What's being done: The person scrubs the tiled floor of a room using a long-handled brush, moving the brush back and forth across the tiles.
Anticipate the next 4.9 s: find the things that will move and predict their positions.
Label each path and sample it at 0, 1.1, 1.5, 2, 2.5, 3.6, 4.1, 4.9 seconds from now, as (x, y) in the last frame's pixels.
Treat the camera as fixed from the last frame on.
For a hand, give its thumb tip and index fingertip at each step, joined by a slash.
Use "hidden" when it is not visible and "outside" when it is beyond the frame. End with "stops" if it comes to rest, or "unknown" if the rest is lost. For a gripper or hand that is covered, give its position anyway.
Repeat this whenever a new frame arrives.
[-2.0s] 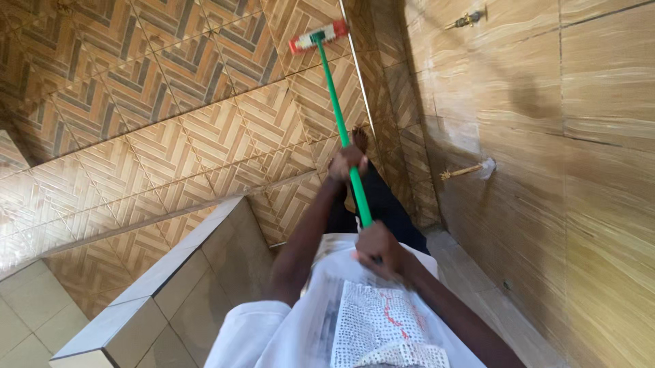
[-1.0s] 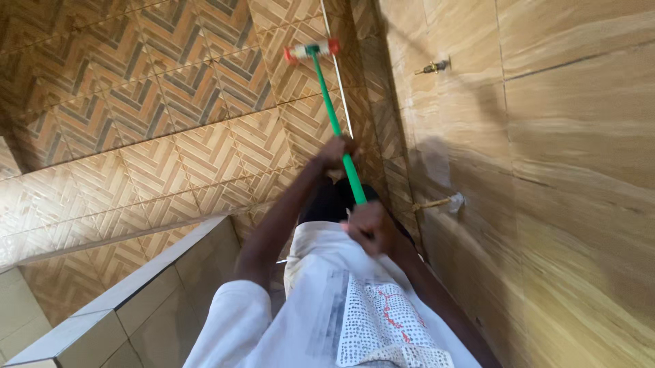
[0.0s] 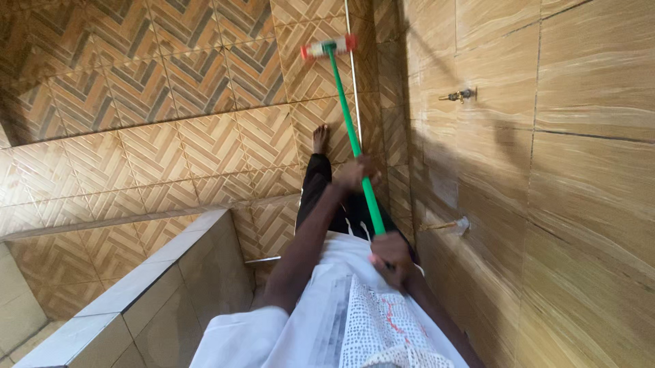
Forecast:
green long-handled scrub brush with red and white head: (353, 137) (344, 137) (335, 123) (317, 145) (297, 75) (302, 7) (330, 68) outside
left hand: (377, 177)/(369, 177) (375, 160)/(370, 161) (359, 158)/(356, 154) (351, 179)/(343, 186) (338, 111)/(329, 116) (354, 50)/(346, 57) (363, 133)/(357, 129) (363, 85)/(360, 77)
right hand: (370, 257)/(384, 262) (386, 243)/(383, 249) (356, 225)/(371, 233) (325, 283)/(345, 283) (305, 184)/(325, 192) (345, 65)/(352, 89) (348, 181)/(363, 146) (363, 103)/(368, 79)

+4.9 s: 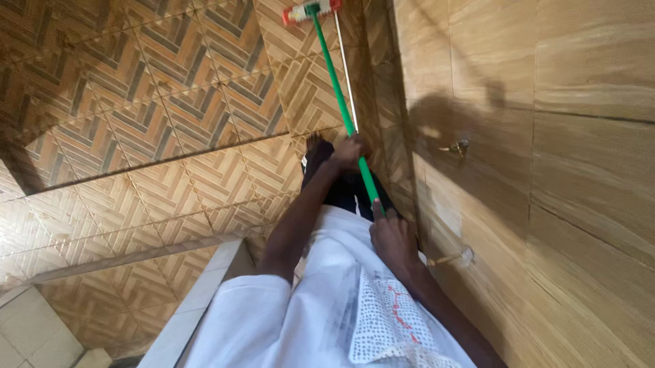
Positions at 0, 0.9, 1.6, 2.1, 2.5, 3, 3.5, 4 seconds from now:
green long-handled scrub brush with red and white head: (344, 108) (318, 74) (301, 45) (281, 42) (281, 40) (279, 36) (305, 53) outside
left hand: (370, 166)/(366, 158) (341, 127)/(338, 121) (330, 101)/(328, 94) (314, 95)/(308, 93) (315, 99)/(311, 91) (316, 93)/(310, 88) (327, 109)/(328, 103) (322, 52)/(319, 49)
right hand: (376, 229)/(379, 204) (326, 195)/(334, 163) (318, 163)/(327, 136) (295, 151)/(303, 127) (296, 174)/(302, 142) (311, 146)/(312, 116) (319, 175)/(324, 142) (311, 94)/(322, 64)

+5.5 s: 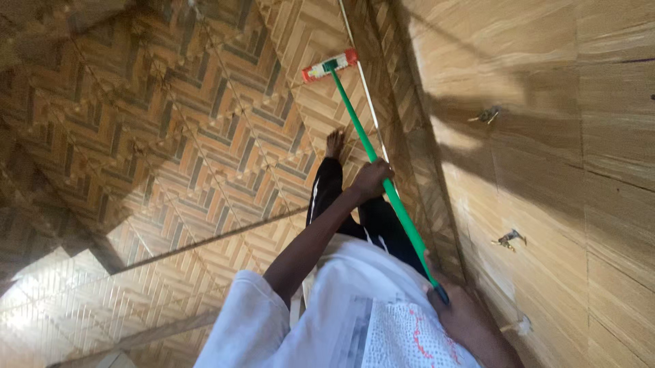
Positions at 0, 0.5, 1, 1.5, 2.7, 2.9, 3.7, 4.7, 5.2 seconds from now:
green long-handled scrub brush with red and white head: (370, 151) (348, 99) (343, 139) (338, 116) (282, 52) (265, 28) (315, 34) (332, 112) (323, 80)
left hand: (385, 189)/(388, 182) (366, 133)/(367, 129) (364, 181)/(361, 176) (358, 159)/(357, 151) (338, 195)/(343, 132) (333, 146)/(322, 114) (352, 38)/(343, 53) (397, 207)/(388, 202) (369, 124)/(364, 123)
right hand: (431, 296)/(433, 258) (386, 219)/(388, 186) (382, 273)/(383, 239) (365, 248)/(368, 209) (370, 126)/(356, 138) (327, 68)/(328, 67) (313, 56)/(313, 43) (331, 114)/(327, 86) (321, 90)/(323, 76)

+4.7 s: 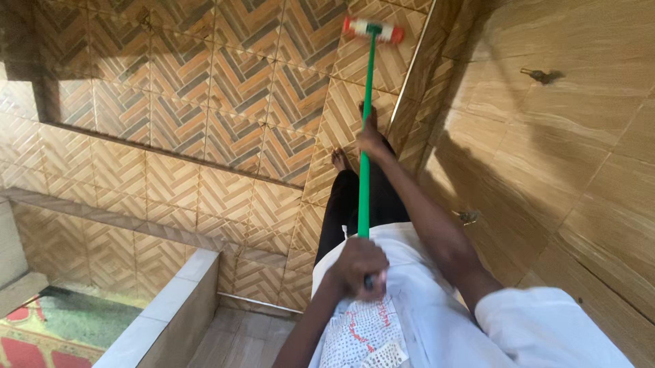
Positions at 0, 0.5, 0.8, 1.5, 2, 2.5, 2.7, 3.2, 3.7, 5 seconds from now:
green long-handled scrub brush with red and white head: (365, 151) (377, 126) (357, 56) (387, 69) (388, 67) (368, 37) (398, 92) (391, 107) (398, 96) (386, 6)
left hand: (380, 281)/(376, 274) (410, 234)/(407, 231) (353, 115)/(348, 132) (399, 208)/(381, 212) (407, 219)/(399, 217) (375, 95)/(368, 103) (414, 239)/(400, 237) (389, 246)/(375, 249) (392, 246)/(389, 241) (422, 130)/(422, 115)
right hand: (357, 137)/(368, 112) (362, 112)/(371, 102) (346, 44)/(352, 46) (368, 108)/(368, 104) (368, 111)/(367, 108) (350, 33)/(351, 33) (371, 123)/(375, 128) (360, 132)/(366, 137) (375, 116)/(394, 93) (368, 45)/(378, 25)

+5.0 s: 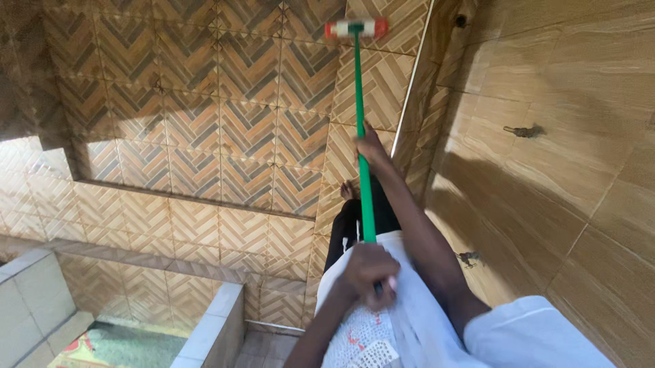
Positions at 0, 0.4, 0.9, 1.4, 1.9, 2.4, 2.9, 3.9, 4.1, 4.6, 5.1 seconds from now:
green long-handled scrub brush with red and white head: (361, 138) (373, 114) (390, 93) (384, 81) (370, 25) outside outside outside outside outside outside
left hand: (388, 291)/(387, 281) (398, 229)/(395, 225) (385, 205)/(378, 213) (398, 241)/(396, 233) (363, 162)/(356, 161) (422, 32)/(407, 34) outside (426, 55)/(429, 56) (427, 48)/(421, 49) (388, 70)/(394, 66) outside/(392, 4)
right hand: (354, 141)/(362, 120) (365, 87)/(368, 57) (369, 86)/(384, 65) (366, 109)/(379, 86) (358, 60)/(373, 39) outside outside (375, 35)/(392, 10) outside (364, 30)/outside outside

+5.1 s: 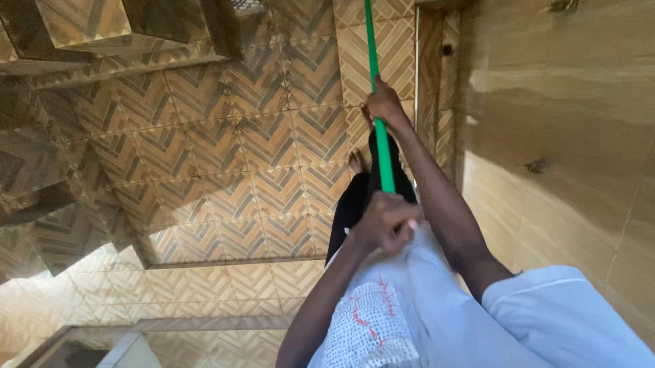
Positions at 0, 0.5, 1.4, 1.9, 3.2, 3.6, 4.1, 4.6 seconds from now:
green long-handled scrub brush with red and white head: (377, 94) (409, 67) (478, 51) outside (501, 99) (456, 120) (428, 98) (431, 138)
left hand: (407, 220)/(407, 224) (422, 182)/(418, 182) (519, 176)/(515, 176) (585, 101)/(551, 119) outside outside outside (467, 5)/outside
right hand: (370, 97)/(380, 71) (398, 73)/(409, 53) (444, 86)/(448, 74) (430, 51)/(435, 31) (424, 89)/(420, 97) (421, 89)/(416, 94) (411, 62)/(407, 72) (411, 109)/(402, 115)

